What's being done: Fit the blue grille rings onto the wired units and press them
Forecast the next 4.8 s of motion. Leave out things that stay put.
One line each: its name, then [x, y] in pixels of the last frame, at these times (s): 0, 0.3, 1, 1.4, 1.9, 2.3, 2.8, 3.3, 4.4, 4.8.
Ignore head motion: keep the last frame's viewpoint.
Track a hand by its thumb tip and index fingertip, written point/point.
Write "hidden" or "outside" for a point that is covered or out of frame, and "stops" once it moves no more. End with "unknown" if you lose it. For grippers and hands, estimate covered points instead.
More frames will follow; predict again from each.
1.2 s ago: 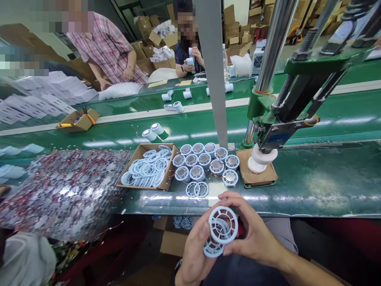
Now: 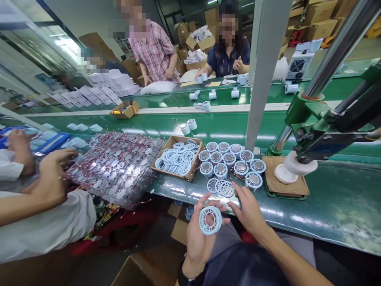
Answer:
blue grille ring: [210, 221] [230, 224] [242, 230] [244, 233] [242, 229] [240, 228] [239, 229] [206, 217] [244, 225] [245, 231]
blue grille ring: [210, 219] [231, 222] [245, 229] [247, 231] [244, 228] [242, 226] [240, 227] [238, 203] [234, 191] [234, 191]
left hand: [201, 203]/[209, 193] [214, 201]/[225, 189] [225, 212]/[242, 201] [226, 214]/[246, 204] [225, 211]/[240, 199] [224, 210]/[239, 197] [226, 215]/[236, 201] [200, 208]/[204, 208] [229, 227]/[239, 204] [237, 242]/[239, 209]
right hand: [229, 199]/[229, 185] [227, 242]/[226, 207] [239, 259]/[248, 205] [243, 260]/[249, 207] [240, 252]/[242, 209] [240, 250]/[236, 210] [237, 252]/[233, 209] [240, 209]/[240, 191] [239, 243]/[241, 207] [238, 255]/[242, 213]

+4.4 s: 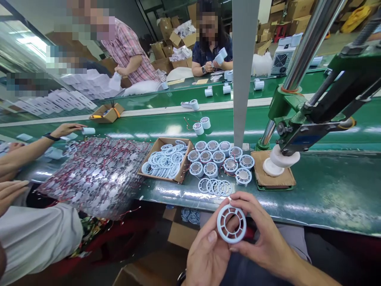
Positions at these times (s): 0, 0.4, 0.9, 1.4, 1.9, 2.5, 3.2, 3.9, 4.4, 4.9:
press lever with red knob: [368, 89] [368, 89] [368, 89] [368, 89] [368, 89] [368, 89] [368, 89] [368, 89] outside hidden
blue grille ring: [232, 224] [232, 229] [231, 231] [224, 208] [230, 205] [247, 193] [256, 198] [260, 172] [273, 158] [276, 163]
round blue wired unit: [243, 177] [243, 177] [243, 177] [244, 177] [257, 196] [292, 210] [259, 203] [261, 177] [274, 164] [275, 168]
left hand: [215, 228]/[226, 202] [224, 242]/[226, 208] [225, 235]/[229, 206] [224, 204]/[222, 195] [226, 198]/[229, 192] [247, 196]/[252, 184] [256, 208]/[256, 184] [270, 185]/[266, 168] [284, 173]/[279, 153] [275, 183]/[270, 161]
right hand: [229, 242]/[228, 205] [227, 255]/[228, 212] [226, 262]/[226, 214] [245, 186]/[242, 174] [256, 205]/[254, 197] [288, 214]/[285, 203] [262, 207]/[265, 187] outside unknown

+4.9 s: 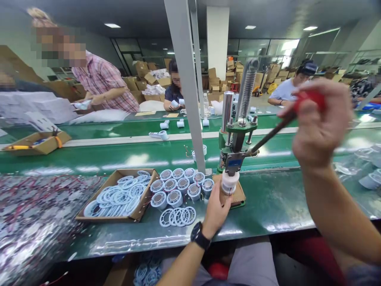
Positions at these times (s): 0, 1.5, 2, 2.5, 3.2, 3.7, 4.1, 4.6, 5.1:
press lever with red knob: [292, 116] [256, 96] stops
blue grille ring: [229, 182] [276, 173] [276, 173] [276, 173] [276, 173] [276, 173] [276, 173] [276, 173] hidden
blue grille ring: [188, 215] hidden [190, 214] [183, 214] [167, 220] [173, 230] [212, 223] [212, 220] [211, 219]
round blue wired unit: [228, 186] [274, 174] [274, 174] [274, 174] [274, 174] [274, 174] [274, 174] [274, 174] hidden
round blue wired unit: hidden hidden hidden [210, 238] [188, 204] [205, 225] [212, 225] [212, 222] [211, 221]
round blue wired unit: hidden hidden hidden [218, 222] [203, 200] stops

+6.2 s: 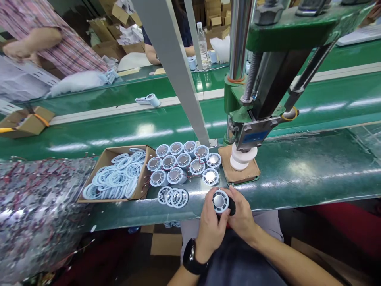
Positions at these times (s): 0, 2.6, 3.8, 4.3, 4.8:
blue grille ring: [220, 201] [307, 156] stops
blue grille ring: [180, 198] [180, 198] [199, 198] [200, 197] [217, 202]
round blue wired unit: [220, 203] [303, 159] stops
round blue wired unit: [210, 177] [210, 177] [211, 177] [229, 198] [218, 204]
left hand: [222, 207]/[216, 189] [194, 203]/[194, 186] [199, 204]/[193, 186] [203, 202]/[198, 190] [213, 211]/[217, 185]

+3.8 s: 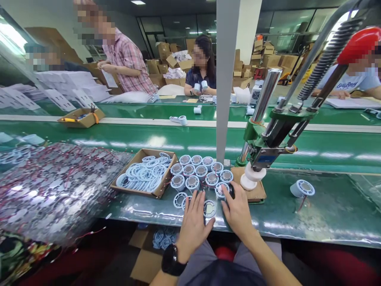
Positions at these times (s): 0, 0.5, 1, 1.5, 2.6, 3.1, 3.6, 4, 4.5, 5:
press lever with red knob: [338, 73] [338, 73] [338, 73] [338, 73] [321, 87] [333, 86] [347, 86] [334, 77] stops
blue grille ring: [208, 209] [210, 207] [226, 213] [227, 213] [248, 178] [252, 179] [252, 179] [252, 175] [285, 181] [289, 183]
blue grille ring: [188, 203] [188, 203] [188, 203] [188, 203] [188, 203] [188, 203] [193, 207] [209, 205] [197, 213] [209, 208]
round blue wired unit: [222, 191] [236, 214] [226, 217] [226, 217] [246, 182] [248, 182] [248, 182] [250, 179] [283, 184] [286, 185]
round blue wired unit: [226, 177] [226, 177] [226, 177] [226, 177] [226, 177] [226, 177] [226, 177] [226, 177] [226, 177] [226, 188]
left hand: [208, 214]/[207, 194] [212, 212]/[210, 199] [222, 221]/[229, 196] [221, 220]/[230, 201] [251, 186]/[250, 172] [233, 192]/[235, 181] [195, 216]/[199, 207] [208, 210]/[211, 201] [200, 216]/[198, 202] [206, 218]/[210, 196]
right hand: [225, 200]/[221, 188] [233, 221]/[233, 215] [230, 224]/[236, 195] [230, 222]/[235, 195] [376, 14]/[334, 27] unknown

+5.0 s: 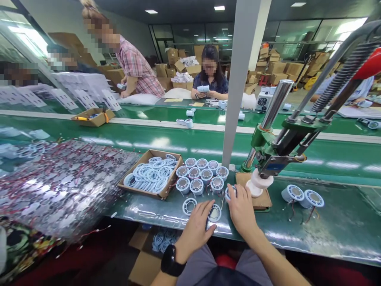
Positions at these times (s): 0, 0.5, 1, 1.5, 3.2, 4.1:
blue grille ring: [213, 212] [216, 210] [230, 219] [229, 220] [256, 181] [282, 182]
blue grille ring: [190, 207] [190, 207] [190, 207] [190, 207] [206, 215] [204, 208]
round blue wired unit: [231, 193] [244, 224] [229, 222] [228, 224] [254, 186] [280, 184]
left hand: [210, 222]/[215, 200] [216, 219]/[219, 198] [230, 223]/[225, 197] [230, 224]/[224, 203] [210, 222]/[212, 215] [204, 213]/[204, 202]
right hand: [232, 197]/[226, 185] [240, 227]/[242, 225] [227, 224]/[239, 206] [230, 223]/[228, 206] unknown

